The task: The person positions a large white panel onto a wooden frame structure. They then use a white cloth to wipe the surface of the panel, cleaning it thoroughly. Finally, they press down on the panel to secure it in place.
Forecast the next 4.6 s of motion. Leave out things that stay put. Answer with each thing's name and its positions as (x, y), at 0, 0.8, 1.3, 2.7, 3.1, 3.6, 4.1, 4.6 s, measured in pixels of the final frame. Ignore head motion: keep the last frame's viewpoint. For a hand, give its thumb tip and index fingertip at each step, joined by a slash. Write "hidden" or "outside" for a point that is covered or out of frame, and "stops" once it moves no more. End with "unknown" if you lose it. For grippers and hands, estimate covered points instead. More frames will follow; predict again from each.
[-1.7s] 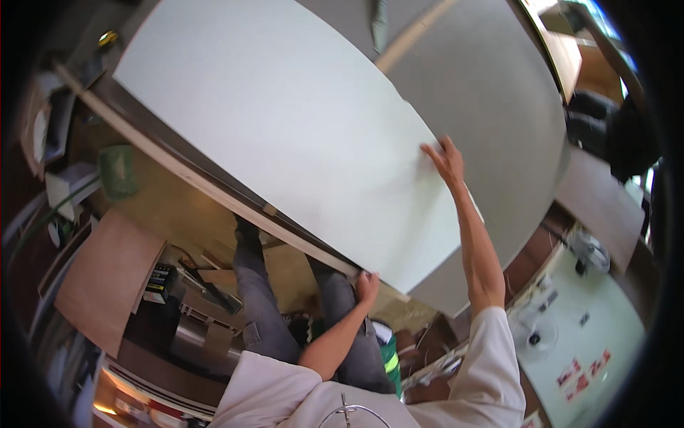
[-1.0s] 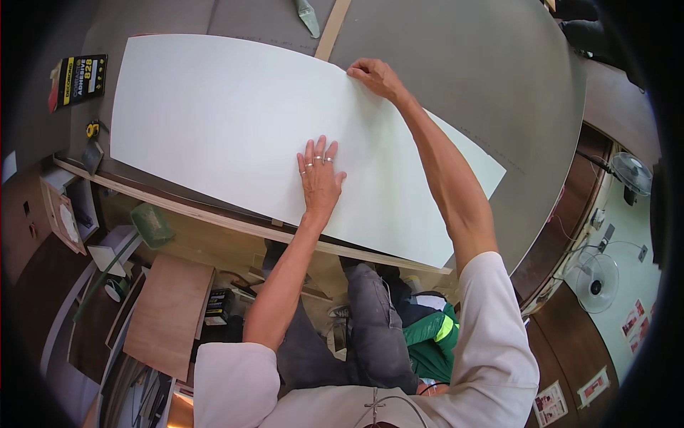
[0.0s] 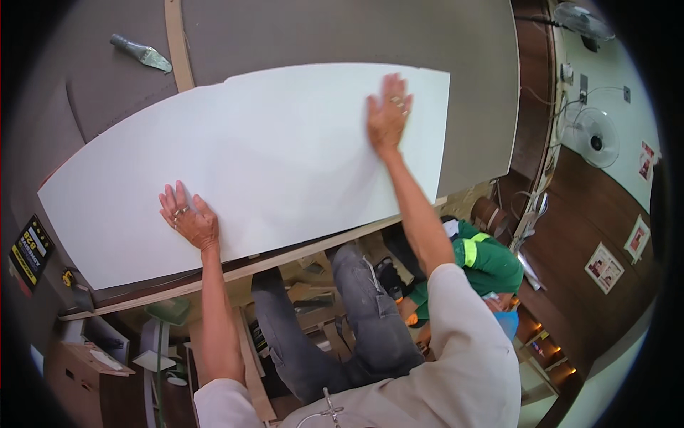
white cloth: hidden hidden (102, 358) (99, 361) (98, 324) (64, 240) (56, 232) (77, 208)
left hand: (194, 198)/(178, 183) (211, 184)/(189, 169) (216, 288)/(210, 276) (109, 352)/(110, 351) (106, 311)/(107, 305) (104, 265)/(95, 261) stops
right hand: (370, 97)/(389, 76) (340, 123)/(366, 110) (209, 221)/(198, 200) (112, 337)/(108, 323) (98, 302)/(101, 288) (73, 229)/(62, 213) (64, 222)/(56, 204) (85, 199)/(77, 180)

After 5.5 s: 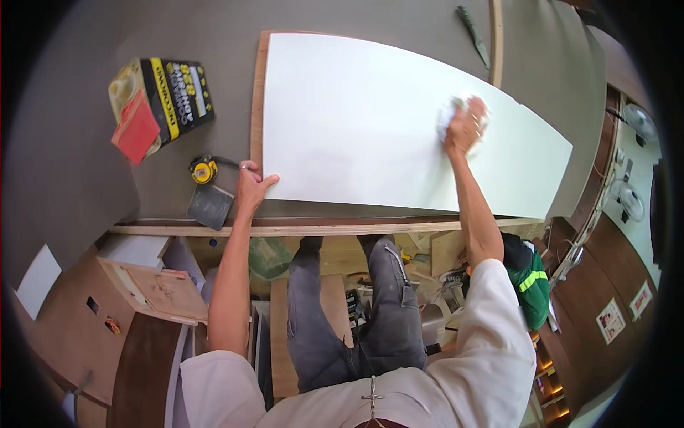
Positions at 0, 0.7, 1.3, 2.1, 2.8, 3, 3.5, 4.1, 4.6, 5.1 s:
white cloth: (462, 124) (427, 164) (292, 158) (484, 179) (513, 151) (477, 122) (502, 132) (498, 192) (457, 178) (479, 189)
left hand: (276, 177)/(254, 167) (278, 174)/(255, 162) (251, 177)/(242, 171) (356, 124)/(351, 112) (354, 132)/(355, 116) (351, 133)/(353, 117) (348, 134)/(348, 118) (348, 131)/(347, 116) (348, 126)/(344, 112) (345, 121)/(340, 104)
right hand: (458, 105)/(473, 97) (416, 150)/(429, 135) (273, 164)/(275, 141) (488, 164)/(500, 156) (517, 135)/(528, 134) (477, 111)/(488, 97) (501, 118)/(511, 110) (497, 178)/(508, 171) (460, 166)/(475, 159) (496, 216)/(499, 214)

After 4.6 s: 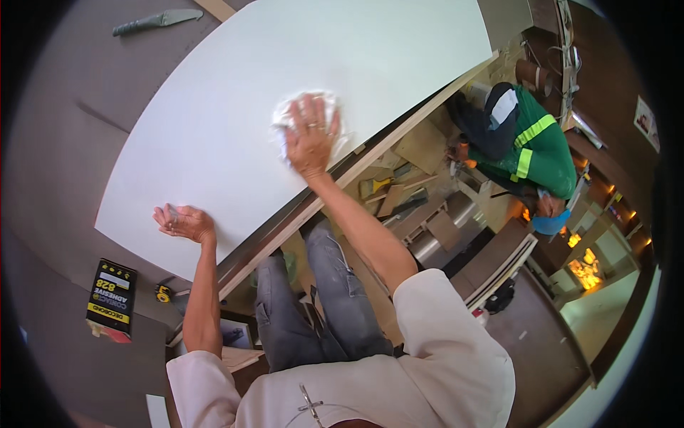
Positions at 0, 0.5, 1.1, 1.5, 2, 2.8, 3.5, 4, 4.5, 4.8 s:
white cloth: (309, 128) (339, 120) (366, 94) (409, 65) (450, 32) outside outside outside (345, 8) outside
left hand: (179, 207)/(166, 204) (177, 203)/(162, 201) (175, 211)/(165, 208) (176, 214)/(165, 211) (171, 223)/(160, 224) (226, 170)/(211, 177) (234, 165)/(216, 174) (240, 162)/(219, 170) (240, 160)/(220, 169) (235, 165)/(217, 172)
right hand: (290, 125)/(297, 100) (389, 129)/(400, 115) (350, 87)/(375, 67) (397, 55)/(420, 43) (445, 20)/(461, 16) outside outside outside (330, 12)/outside outside

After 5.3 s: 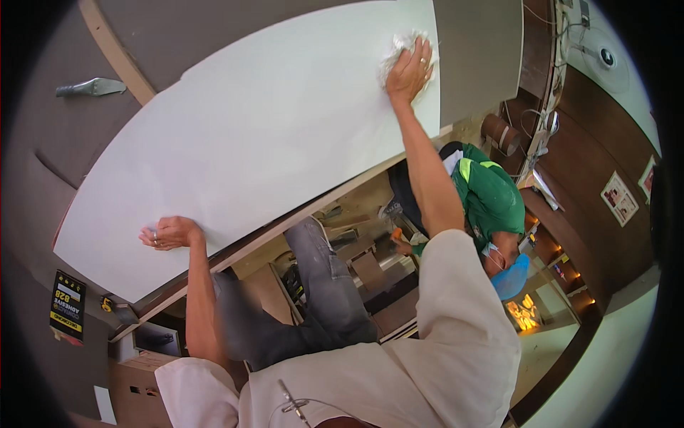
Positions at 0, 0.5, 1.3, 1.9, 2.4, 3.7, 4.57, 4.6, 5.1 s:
white cloth: (407, 64) (421, 112) (420, 121) (419, 128) (350, 102) (282, 156) (171, 287) (167, 293) (224, 271)
left hand: (155, 225)/(142, 228) (155, 223)/(142, 226) (153, 225)/(140, 228) (160, 224)/(146, 228) (161, 225)/(145, 229) (192, 212)/(186, 204) (159, 300)/(162, 293) (154, 301)/(157, 295) (167, 301)/(169, 297)
right hand: (405, 51)/(419, 39) (420, 100)/(436, 94) (420, 107)/(435, 102) (426, 113)/(439, 119) (343, 91)/(363, 70) (272, 150)/(273, 125) (157, 292)/(165, 276) (155, 296)/(162, 281) (216, 272)/(217, 258)

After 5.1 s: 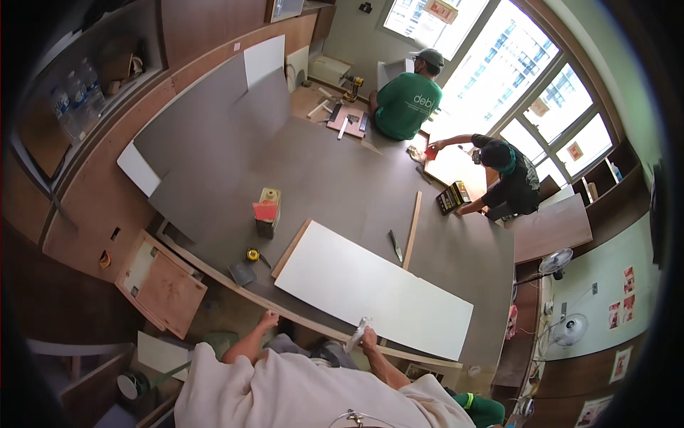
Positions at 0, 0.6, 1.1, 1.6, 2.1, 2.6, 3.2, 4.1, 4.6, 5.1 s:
white cloth: (358, 334) (375, 347) (363, 343) (359, 340) (329, 345) (285, 320) (300, 336) (321, 375) (314, 395) (282, 384)
left hand: (278, 313)/(278, 315) (292, 319)/(293, 323) (277, 339)/(279, 341) (259, 360)/(264, 361) (228, 378)/(232, 379) (220, 398)/(221, 397) (210, 397)/(214, 398) (176, 362)/(182, 364) (174, 369)/(178, 370) (210, 398)/(209, 398)
right hand: (366, 326)/(361, 328) (382, 341)/(374, 344) (372, 334)/(363, 338) (365, 328)/(359, 332) (330, 337)/(328, 342) (281, 311)/(283, 313) (295, 328)/(298, 331) (318, 371)/(325, 369) (312, 387)/(317, 386) (281, 376)/(284, 380)

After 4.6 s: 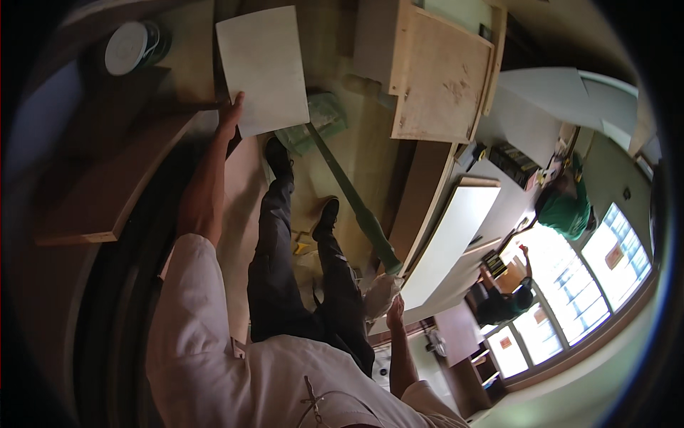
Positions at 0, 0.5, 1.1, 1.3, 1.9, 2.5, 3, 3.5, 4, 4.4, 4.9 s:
white cloth: (382, 295) (365, 256) (398, 266) (392, 282) (423, 266) (447, 222) (449, 218) (472, 201) (484, 191) (483, 190) (491, 185)
small white board: (263, 71) (260, 85) (260, 85) (260, 85) (260, 85) (260, 85) (260, 85) (260, 85) hidden hidden hidden
left hand: (243, 91)/(238, 92) (226, 151)/(222, 147) (361, 231)/(358, 225) (408, 243)/(406, 239) (391, 215)/(388, 212) (465, 202)/(465, 202) (471, 181)/(475, 180) (471, 177)/(475, 174) (471, 173)/(474, 169) (467, 169)/(468, 164) (466, 171)/(469, 166)
right hand: (396, 295)/(389, 289) (376, 251)/(368, 252) (407, 266)/(399, 264) (401, 282)/(394, 280) (429, 267)/(427, 261) (451, 213)/(452, 214) (449, 210)/(452, 212) (473, 192)/(475, 195) (485, 182)/(487, 187) (485, 183)/(485, 187) (494, 177)/(495, 180)

